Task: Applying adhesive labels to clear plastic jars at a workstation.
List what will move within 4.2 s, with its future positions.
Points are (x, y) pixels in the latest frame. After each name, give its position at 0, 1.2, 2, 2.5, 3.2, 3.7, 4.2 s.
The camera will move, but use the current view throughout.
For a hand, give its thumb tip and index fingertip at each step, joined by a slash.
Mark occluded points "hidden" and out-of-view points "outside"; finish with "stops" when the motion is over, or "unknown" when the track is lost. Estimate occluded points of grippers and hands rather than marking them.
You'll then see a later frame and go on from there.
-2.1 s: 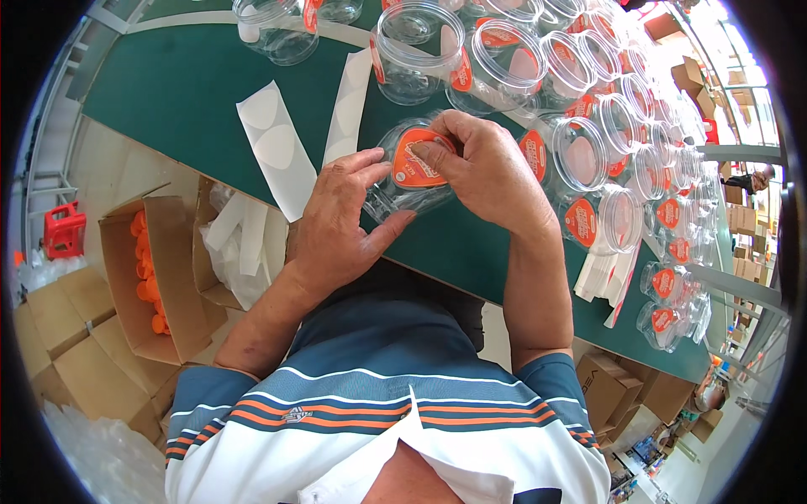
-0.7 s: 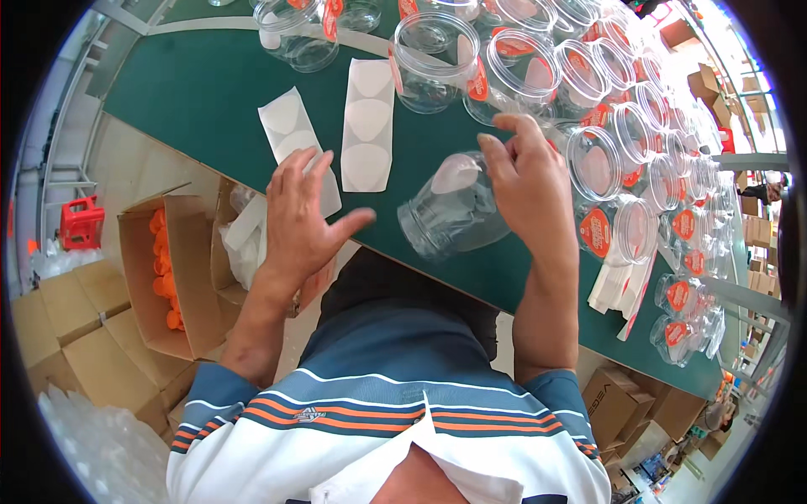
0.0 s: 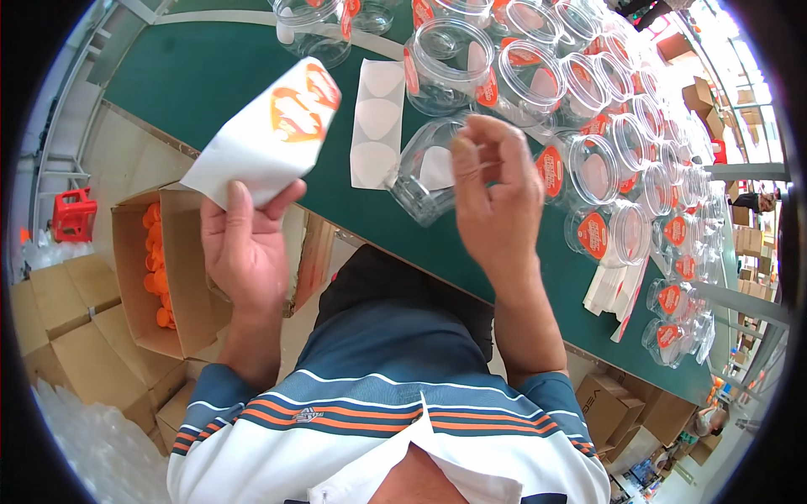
clear plastic jar: (436, 169) (453, 158) (453, 158) (453, 158) (453, 158) (453, 158) (446, 168)
white label backing strip: (262, 139) (358, 148) (334, 151) (357, 145) (318, 154) stops
orange teardrop label: (295, 116) (365, 144) (342, 152) (364, 152) (416, 144) (402, 169) (465, 151)
orange teardrop label: (323, 86) (355, 87) (332, 87) (367, 93) (331, 109) stops
left hand: (234, 192)/(240, 150) (361, 195)/(367, 180) (326, 187)/(332, 171) (343, 196)/(348, 173) (304, 177)/(287, 149) (403, 190)/(386, 153) (435, 208)/(425, 159)
right hand: (447, 151)/(465, 124) (383, 192)/(388, 184) (387, 186)/(388, 179) (384, 189)/(385, 186) (448, 167)/(444, 170) (431, 167)/(433, 161) (474, 143)/(483, 147)

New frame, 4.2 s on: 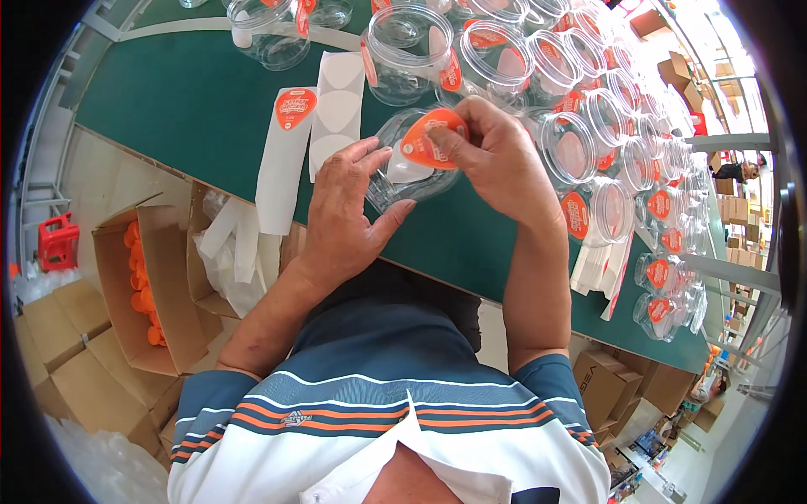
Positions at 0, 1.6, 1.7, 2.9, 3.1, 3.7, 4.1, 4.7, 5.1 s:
clear plastic jar: (414, 159) (424, 168) (416, 168) outside outside outside outside hidden hidden
clear plastic jar: hidden hidden hidden outside outside outside outside (413, 192) (434, 178)
orange teardrop label: (432, 140) (434, 180) (425, 183) outside outside outside outside hidden hidden
left hand: (406, 201)/(391, 152) (439, 194)/(461, 143) (437, 197)/(455, 140) outside outside outside unknown
right hand: (442, 130)/(452, 134) (453, 146)/(463, 135) (452, 154)/(461, 141) (372, 179)/(376, 167) (370, 179)/(374, 168) (367, 177)/(371, 171) (370, 173)/(373, 168) (405, 224)/(447, 154) (418, 218)/(469, 166)

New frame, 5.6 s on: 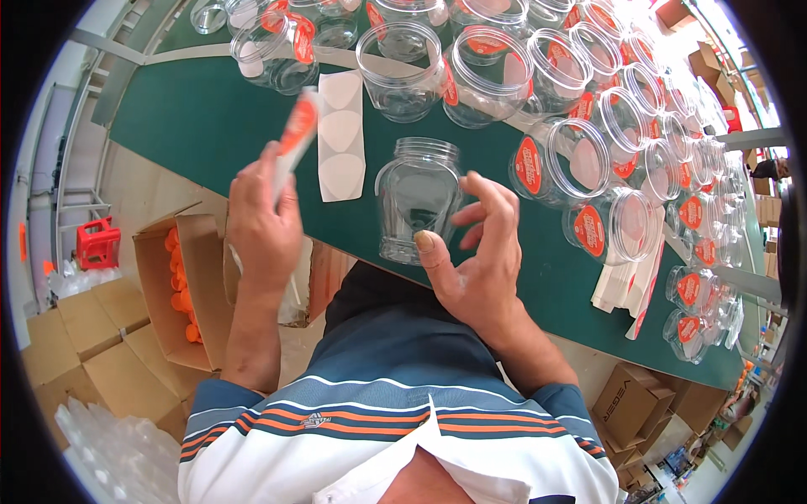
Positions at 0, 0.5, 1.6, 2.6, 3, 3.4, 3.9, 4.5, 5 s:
white label backing strip: (277, 170) (378, 212) (345, 206) (288, 260) hidden hidden hidden hidden hidden
orange teardrop label: (299, 123) (403, 151) (345, 147) (382, 162) (378, 187) (436, 140) (433, 192) stops
left hand: (292, 185)/(280, 146) (354, 191)/(341, 140) (346, 202)/(343, 154) (244, 223)/(219, 208) (379, 206)/(373, 184) (422, 231)/(380, 162) (408, 248)/(391, 182) (411, 248)/(400, 188) (411, 248)/(426, 202)
right hand: (422, 228)/(471, 170) (402, 164)/(406, 150) (386, 191)/(380, 189) (420, 184)/(417, 186) (401, 205)/(400, 191) (448, 151)/(446, 149) (436, 183)/(460, 193) (437, 187)/(466, 192) (465, 175)/(488, 161)

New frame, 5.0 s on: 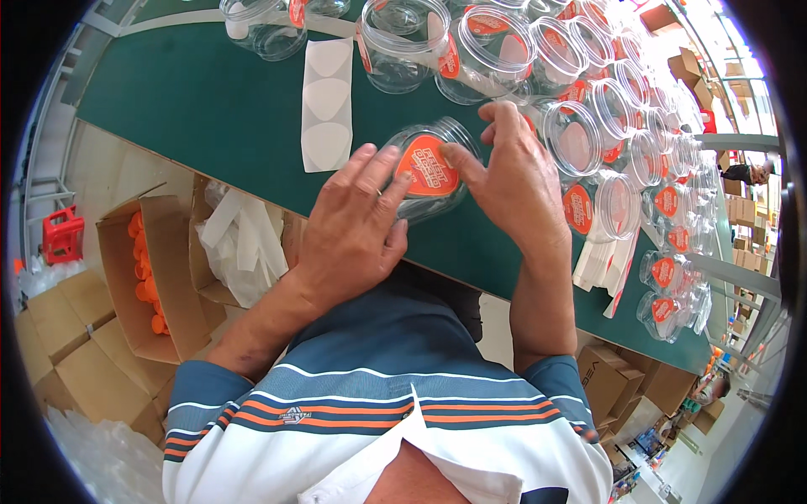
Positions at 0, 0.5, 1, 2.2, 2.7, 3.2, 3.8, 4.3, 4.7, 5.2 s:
clear plastic jar: (422, 170) (424, 183) (422, 183) (414, 189) (414, 189) (414, 189) (424, 176) (424, 179) (424, 178) (432, 169)
white label backing strip: (328, 105) (328, 105) (323, 98) (330, 85) (316, 112) stops
orange teardrop label: (426, 168) (426, 173) (425, 179) hidden (410, 189) (410, 189) (412, 176) hidden hidden hidden
orange teardrop label: (327, 146) (327, 146) hidden (340, 137) (375, 142) (363, 153) (449, 167) (435, 170) stops
orange teardrop label: (327, 98) (327, 98) (321, 98) (328, 72) (319, 104) stops
left hand: (398, 222)/(419, 172) (418, 211)/(421, 146) (337, 142)/(319, 138) (338, 178)/(342, 155) (276, 168)/(258, 143) (377, 187)/(352, 134) (422, 228)/(405, 158) unknown
right hand: (459, 148)/(482, 136) (474, 163)/(475, 151) (454, 105)/(460, 86) (366, 176)/(368, 174) (415, 158)/(412, 160) (392, 158)/(393, 154) (455, 153)/(468, 152) (438, 155)/(457, 155) (439, 161)/(463, 155) (459, 144)/(481, 129)

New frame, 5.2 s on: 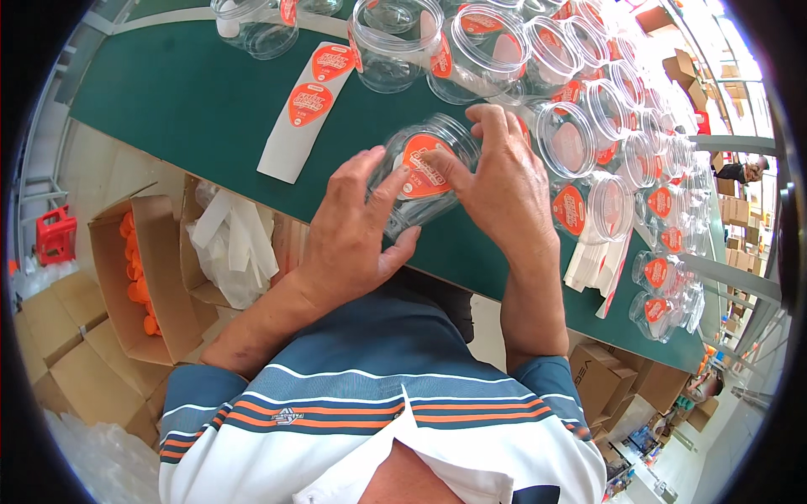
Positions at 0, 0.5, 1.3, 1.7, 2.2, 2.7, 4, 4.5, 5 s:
clear plastic jar: (422, 170) (415, 191) outside outside outside outside hidden hidden hidden
clear plastic jar: hidden hidden outside outside outside outside (153, 127) (117, 141) (392, 199)
clear plastic jar: hidden hidden hidden hidden outside outside (213, 118) stops
orange teardrop label: (425, 166) (423, 191) outside outside outside outside hidden hidden hidden
left hand: (408, 229)/(412, 168) (421, 208)/(400, 130) unknown
right hand: (450, 145)/(473, 130) (460, 167)/(460, 155) (354, 172)/(354, 157) (352, 176)/(354, 162) (352, 182)/(356, 171) (356, 186)/(356, 172) (358, 163)/(360, 162) (370, 164)/(371, 159) (402, 214)/(421, 156)

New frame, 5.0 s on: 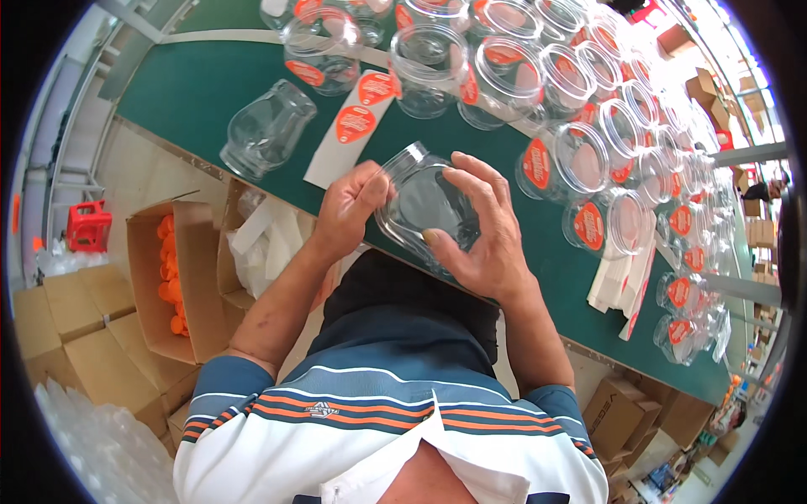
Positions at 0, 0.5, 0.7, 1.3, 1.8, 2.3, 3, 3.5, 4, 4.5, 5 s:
clear plastic jar: (426, 208) (431, 176) (424, 172) (424, 172) (424, 172) (424, 172) (424, 172) (424, 172) (430, 172) (426, 188) (421, 188)
white label backing strip: (351, 130) (351, 136) (319, 152) (386, 160) (339, 146) (361, 149) (337, 170) stops
orange teardrop label: (354, 123) (351, 132) (325, 136) (383, 176) (352, 160) (365, 149) (395, 164) (414, 167) (482, 157) (444, 176) (438, 177)
left hand: (383, 182)/(385, 193) (333, 173)/(326, 151) (322, 192)/(305, 167) (342, 203)/(336, 159) (346, 199)/(345, 164) (358, 201)/(365, 169) (359, 190)/(354, 159) (402, 181)/(391, 144) (448, 248)/(443, 223) (428, 228)/(409, 186) (429, 229)/(406, 179)
right hand: (435, 224)/(452, 171) (428, 189)/(456, 148) (399, 210)/(429, 160) (384, 174)/(383, 151) (372, 196)/(368, 180) (384, 197)/(382, 194) (430, 192)/(429, 186) (429, 170)/(433, 159) (488, 145)/(493, 146) (443, 171)/(460, 175) (437, 175)/(454, 174)

